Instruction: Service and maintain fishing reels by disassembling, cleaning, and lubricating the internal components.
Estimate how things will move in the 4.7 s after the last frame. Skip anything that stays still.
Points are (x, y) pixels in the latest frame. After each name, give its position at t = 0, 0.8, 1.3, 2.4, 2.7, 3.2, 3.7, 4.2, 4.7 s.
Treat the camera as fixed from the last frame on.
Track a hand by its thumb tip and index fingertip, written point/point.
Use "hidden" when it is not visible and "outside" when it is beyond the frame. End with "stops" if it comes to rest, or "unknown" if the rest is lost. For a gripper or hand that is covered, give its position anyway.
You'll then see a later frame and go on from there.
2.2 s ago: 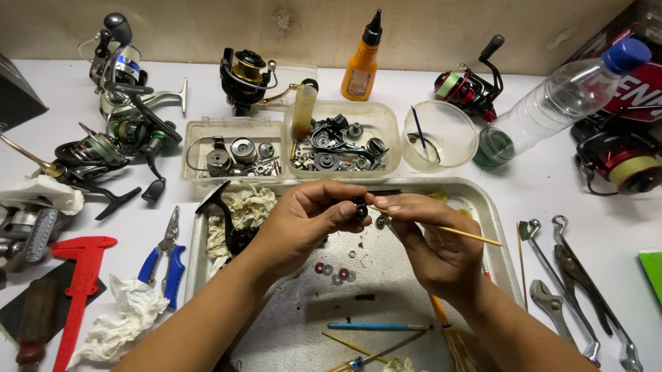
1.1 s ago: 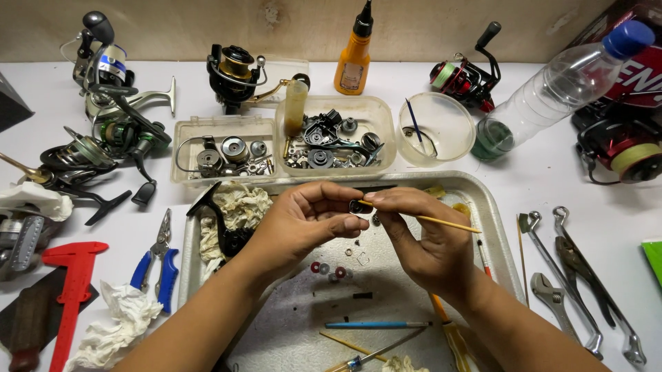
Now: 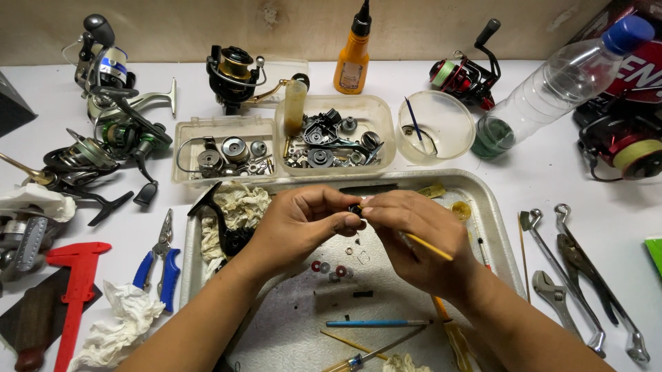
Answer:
thin wooden stick: (410, 237) (412, 236) (428, 215) (428, 208) (426, 213) (423, 220) stops
left hand: (356, 220)/(358, 202) (356, 214)/(356, 194) (350, 211)/(356, 191) (352, 212)/(351, 189) (352, 209)/(351, 186) (348, 208)/(349, 190) (353, 207)/(354, 187) stops
right hand: (367, 215)/(360, 217) (368, 212)/(362, 215) (382, 209)/(378, 204) (385, 203)/(381, 195) (379, 207)/(377, 200) (378, 211)/(375, 209) stops

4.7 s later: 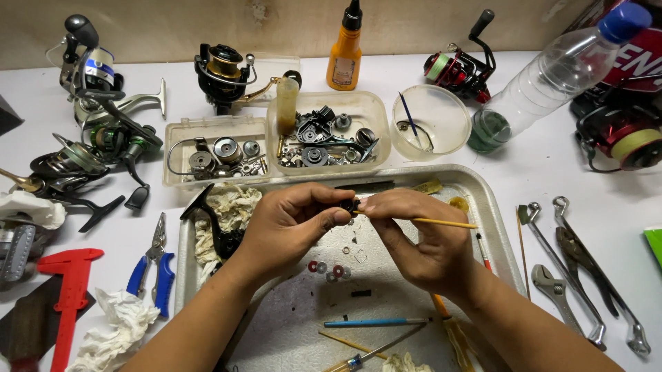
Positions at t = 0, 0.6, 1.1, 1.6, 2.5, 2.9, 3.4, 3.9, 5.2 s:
small black reel part: (350, 206) (351, 208) (355, 206) (351, 208) (349, 219) (351, 219) (350, 221) (349, 212) (343, 222)
thin wooden stick: (416, 219) (420, 214) (424, 213) (426, 199) (402, 195) (405, 192) (405, 193) (421, 172) (382, 185)
left hand: (349, 211)/(350, 191) (349, 213)/(352, 192) (346, 214)/(350, 192) (345, 210)/(350, 191) (349, 219)/(354, 207) (348, 221)/(354, 208) (348, 222)/(353, 209) (345, 212)/(350, 196) (355, 222)/(351, 217)
right hand: (371, 213)/(369, 213) (372, 210)/(369, 210) (378, 206)/(376, 204) (384, 207)/(375, 204) (380, 211)/(370, 207) (378, 207)/(370, 208) (381, 207)/(374, 206) (403, 185)/(392, 183) (359, 215)/(352, 224)

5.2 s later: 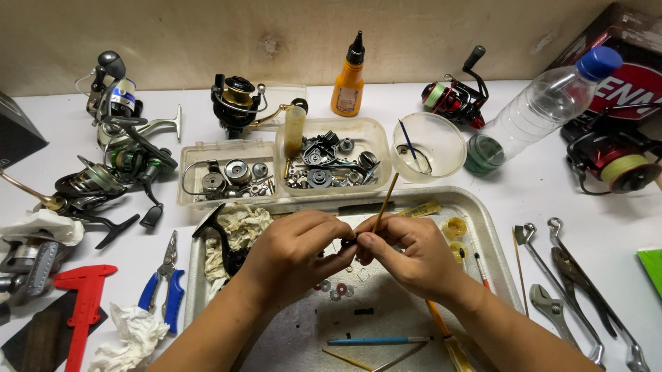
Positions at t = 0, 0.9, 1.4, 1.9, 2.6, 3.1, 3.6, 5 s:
small black reel part: (348, 242) (356, 228) (327, 211) (334, 208) (360, 230) (361, 231) (362, 237) (362, 243)
thin wooden stick: (384, 207) (392, 200) (463, 217) (440, 190) (421, 224) (423, 229) (418, 254) (419, 265)
left hand: (358, 242)/(355, 237) (356, 235)/(359, 223) (330, 215)/(336, 201) (340, 224)/(343, 197) (364, 247)/(367, 210) (367, 250)/(370, 219) (369, 253)/(371, 225) (370, 259)/(369, 239)
right hand: (362, 235)/(356, 243) (368, 225)/(358, 221) (434, 245)/(424, 231) (409, 209)/(394, 196) (383, 235)/(377, 223) (381, 238)/(376, 228) (378, 247)/(376, 245) (378, 253)/(377, 249)

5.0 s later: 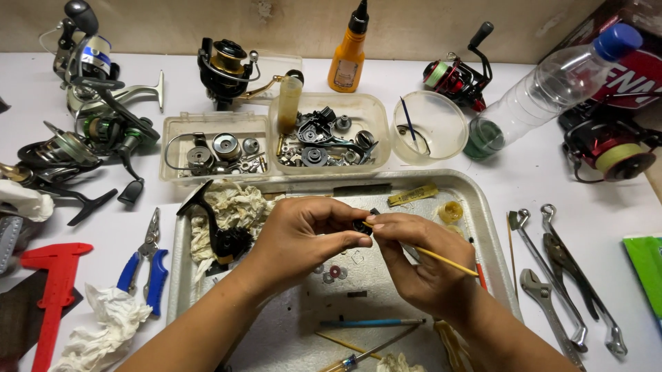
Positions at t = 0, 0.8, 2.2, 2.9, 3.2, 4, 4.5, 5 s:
thin wooden stick: (422, 250) (427, 248) (431, 246) (431, 240) (431, 241) (423, 254) (433, 227) (420, 273)
left hand: (370, 243)/(369, 222) (369, 243)/(369, 221) (366, 244)/(364, 222) (358, 229)/(365, 209) (351, 224)/(366, 207) (355, 224)/(360, 206) (359, 227)/(359, 208) (362, 230)/(369, 214)
right hand: (379, 237)/(378, 233) (381, 238)/(382, 234) (383, 238)/(386, 241) (383, 233)/(384, 229) (383, 234)/(385, 229) (378, 233)/(377, 231) (376, 223)/(378, 223) (431, 305)/(427, 285)

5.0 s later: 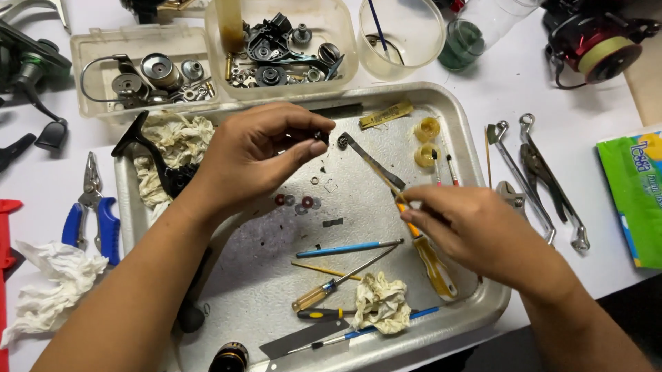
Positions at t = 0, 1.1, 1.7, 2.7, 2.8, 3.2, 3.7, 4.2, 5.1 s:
small black reel part: (321, 137) (310, 121) (297, 113) (379, 4) (384, 1) (388, 7) (384, 9) (385, 14) (385, 15)
thin wooden stick: (392, 189) (383, 249) stops
small dark blue paintbrush: (376, 23) (376, 23) (378, 27) outside outside outside outside outside outside
left hand: (325, 147)/(332, 129) (307, 135)/(305, 112) (298, 120)/(294, 94) (373, 9)/outside (380, 5)/outside (381, 12)/outside (379, 15)/outside (380, 20)/outside (383, 21)/outside
right hand: (406, 223)/(402, 204) (425, 217)/(421, 203) (376, 30)/(382, 29) outside outside outside outside outside outside

